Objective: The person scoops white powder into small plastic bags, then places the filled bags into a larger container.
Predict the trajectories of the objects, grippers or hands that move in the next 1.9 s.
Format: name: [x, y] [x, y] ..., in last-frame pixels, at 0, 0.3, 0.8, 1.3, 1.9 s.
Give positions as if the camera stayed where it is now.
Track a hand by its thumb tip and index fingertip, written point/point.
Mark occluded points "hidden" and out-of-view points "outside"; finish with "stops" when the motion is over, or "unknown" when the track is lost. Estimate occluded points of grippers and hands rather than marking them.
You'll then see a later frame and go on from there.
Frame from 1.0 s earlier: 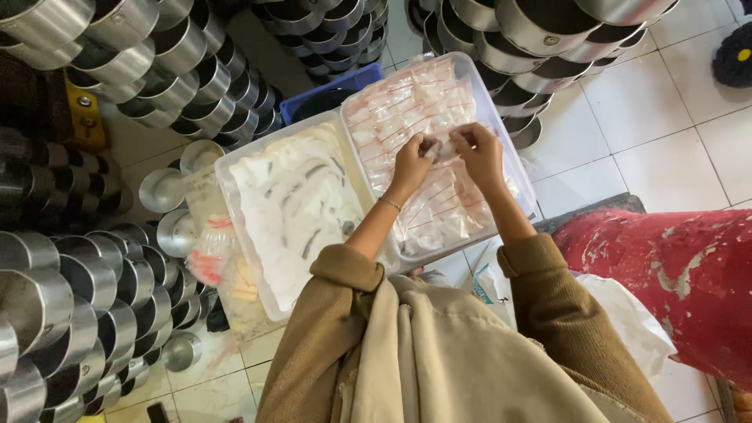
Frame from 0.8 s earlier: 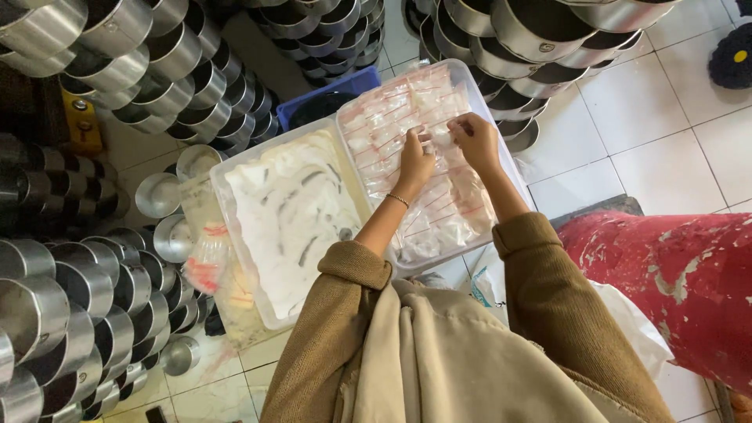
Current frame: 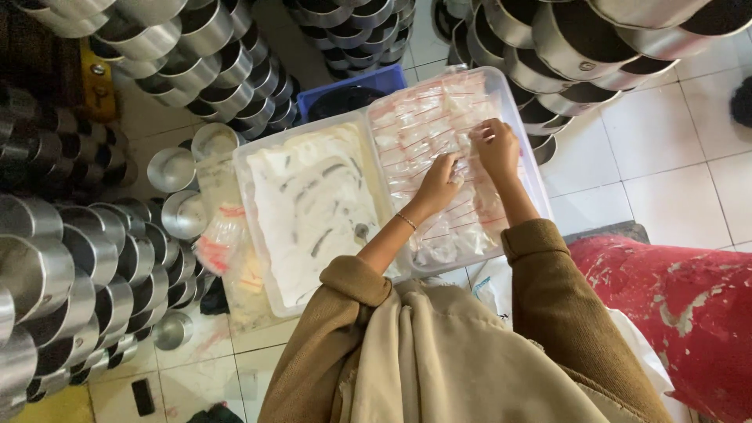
left hand: [460, 175]/[461, 155] [389, 180]/[391, 167] [254, 241]/[247, 236] [256, 267]/[233, 254] [251, 275]/[246, 264]
right hand: [471, 135]/[481, 128] [462, 136]/[475, 116] [286, 248]/[280, 240] [256, 253]/[252, 252] [245, 264]/[246, 260]

